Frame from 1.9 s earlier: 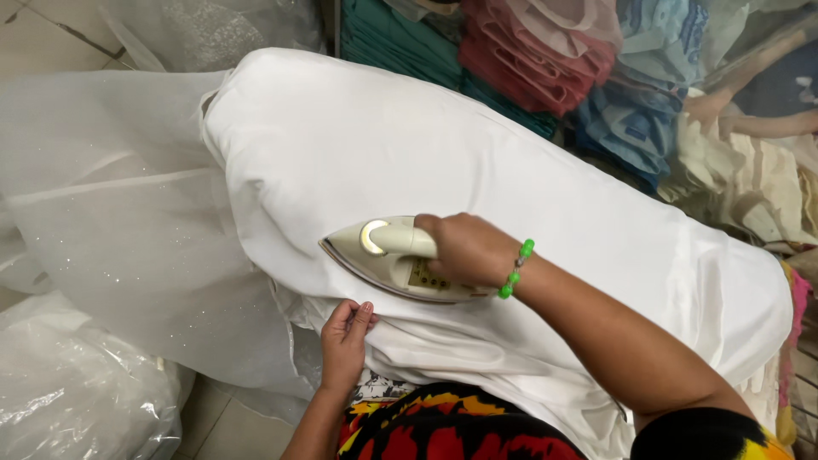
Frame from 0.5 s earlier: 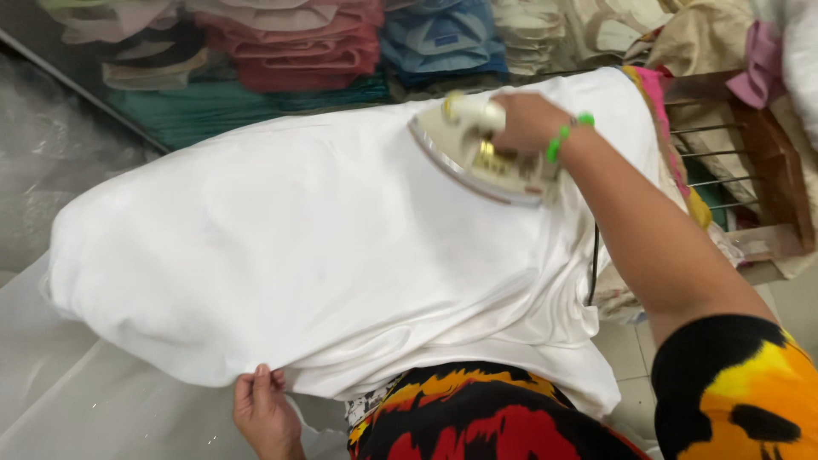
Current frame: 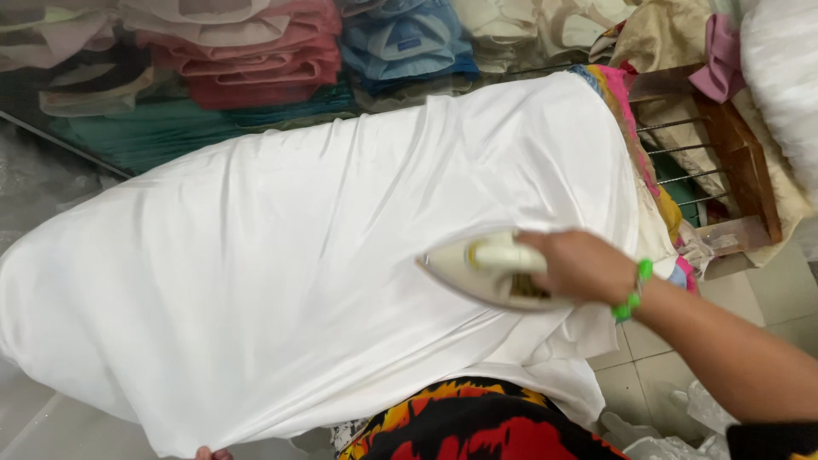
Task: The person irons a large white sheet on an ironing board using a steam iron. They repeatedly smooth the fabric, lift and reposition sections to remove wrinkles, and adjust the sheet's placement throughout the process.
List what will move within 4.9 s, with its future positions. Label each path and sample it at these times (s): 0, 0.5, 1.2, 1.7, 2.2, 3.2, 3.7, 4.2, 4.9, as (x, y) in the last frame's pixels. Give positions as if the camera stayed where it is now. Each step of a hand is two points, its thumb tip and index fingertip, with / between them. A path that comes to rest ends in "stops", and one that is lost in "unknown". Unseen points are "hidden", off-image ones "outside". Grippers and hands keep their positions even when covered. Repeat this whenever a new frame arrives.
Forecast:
cream electric iron: (496, 271) (509, 199) (718, 196) (699, 153) (693, 154) (704, 151) (704, 151) (693, 155) (477, 283)
large white satin sheet: (320, 262) (330, 266) (378, 243) (386, 252) (386, 252) (378, 280) (363, 277) (367, 271) (344, 276)
left hand: (206, 437)/(210, 452) (275, 376)/(237, 370) (435, 317)/(426, 270) unknown
right hand: (538, 281)/(513, 243) (529, 203)/(524, 184) (749, 203)/(756, 197) (714, 154)/(729, 158) (705, 107)/(719, 87) (788, 320)/(796, 322) (753, 261)/(774, 276) (688, 135)/(724, 148) (504, 291)/(501, 262)

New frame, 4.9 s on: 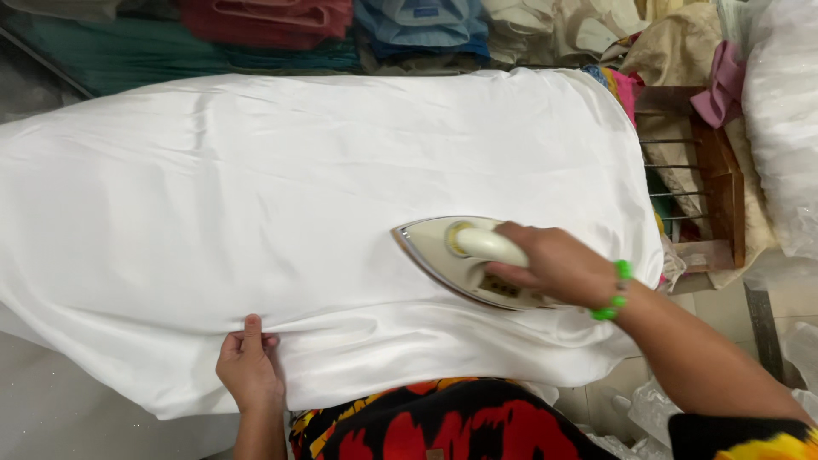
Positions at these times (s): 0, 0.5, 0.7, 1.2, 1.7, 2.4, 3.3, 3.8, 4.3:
cream electric iron: (470, 262) (524, 140) (493, 242) (608, 151) (511, 249) (356, 97) (218, 118) (304, 213) (194, 135)
large white satin sheet: (332, 236) (324, 238) (327, 238) (342, 236) (330, 236) (270, 231) (261, 243) (248, 259) (244, 249)
left hand: (251, 323)/(259, 343) (251, 324)/(256, 344) (250, 325)/(255, 345) (249, 326)/(253, 347) (254, 326)/(260, 344) (263, 327)/(273, 350) (263, 330)/(271, 355) (269, 340)/(272, 366) (276, 336)/(281, 356)
right hand: (497, 273)/(497, 245) (517, 125)/(541, 115) (505, 248)/(516, 218) (632, 147)/(642, 134) (546, 257)/(532, 232) (371, 77)/(376, 73) (211, 95)/(214, 84) (322, 205)/(315, 192) (196, 118)/(198, 111)

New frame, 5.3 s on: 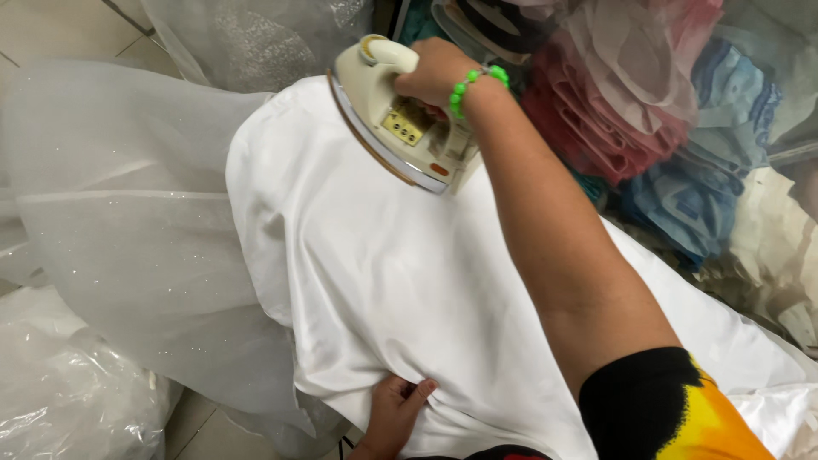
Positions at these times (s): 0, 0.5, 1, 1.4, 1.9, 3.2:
cream electric iron: (396, 115) (356, 118) (489, 186) (435, 308) (623, 358) outside
large white satin sheet: (447, 281) (438, 280) (478, 303) (484, 366) (476, 324) (503, 323)
left hand: (434, 390)/(417, 409) (431, 387)/(425, 401) (432, 391)/(418, 413) (426, 397)/(413, 422) (422, 393)/(419, 407) (419, 400)/(409, 433)
right hand: (405, 92)/(407, 91) (356, 100)/(360, 97) (504, 175)/(502, 166) (458, 314)/(453, 291) (634, 372)/(648, 334) outside

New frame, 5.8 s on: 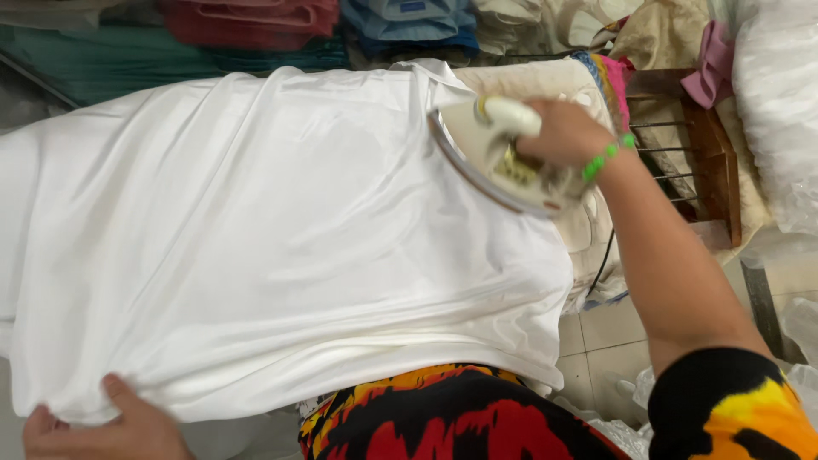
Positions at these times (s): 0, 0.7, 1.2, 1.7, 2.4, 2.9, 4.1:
cream electric iron: (501, 155) (456, 175) (363, 192) (422, 103) (498, 215) (505, 171) (682, 156)
right hand: (526, 157)/(516, 133) (479, 173)/(473, 158) (383, 186)/(372, 177) (429, 106)/(438, 83) (527, 227)/(518, 197) (533, 176)/(511, 151) (689, 116)/(728, 109)

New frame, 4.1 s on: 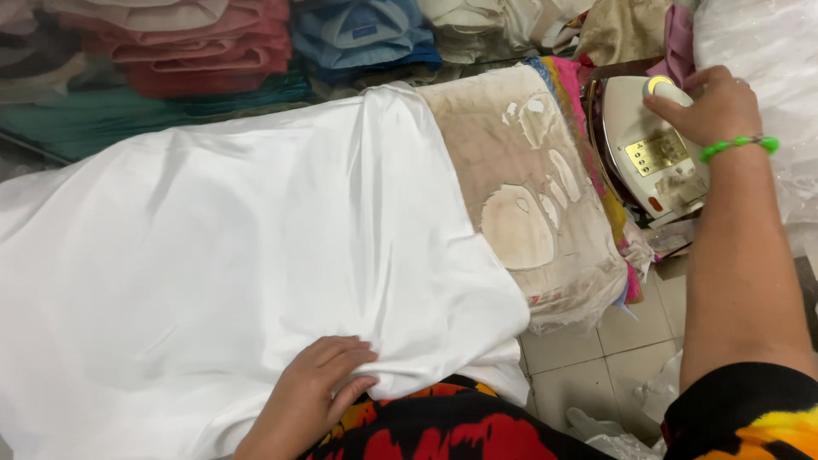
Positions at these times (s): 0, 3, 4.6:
large white satin sheet: (262, 275) (304, 263) (300, 245)
left hand: (376, 387)/(376, 363) (165, 299)/(156, 296) (116, 386)/(118, 385)
right hand: (646, 106)/(689, 93) (673, 329)/(673, 332) outside

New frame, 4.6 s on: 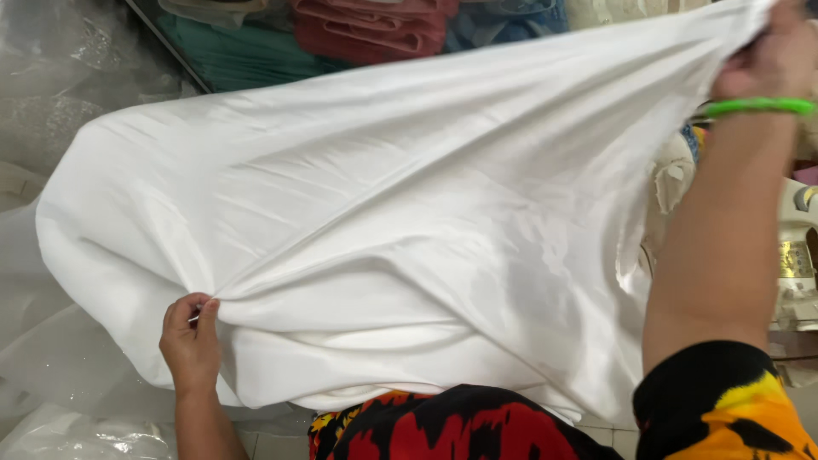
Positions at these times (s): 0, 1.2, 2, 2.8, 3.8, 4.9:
cream electric iron: (795, 249) (795, 249) (795, 249) (774, 256) (653, 331) (597, 335)
large white satin sheet: (377, 230) (408, 252) (417, 254) (408, 244) (403, 246) (399, 246)
left hand: (211, 311)/(212, 311) (237, 294)/(206, 293) (235, 317)/(236, 323) (272, 310)/(267, 316) (295, 330)/(286, 321) (295, 331)/(286, 319)
right hand: outside/(745, 14) (689, 230)/(740, 175) (752, 395)/(768, 370) (801, 243)/outside (713, 352)/(733, 331) (642, 359)/(640, 337)

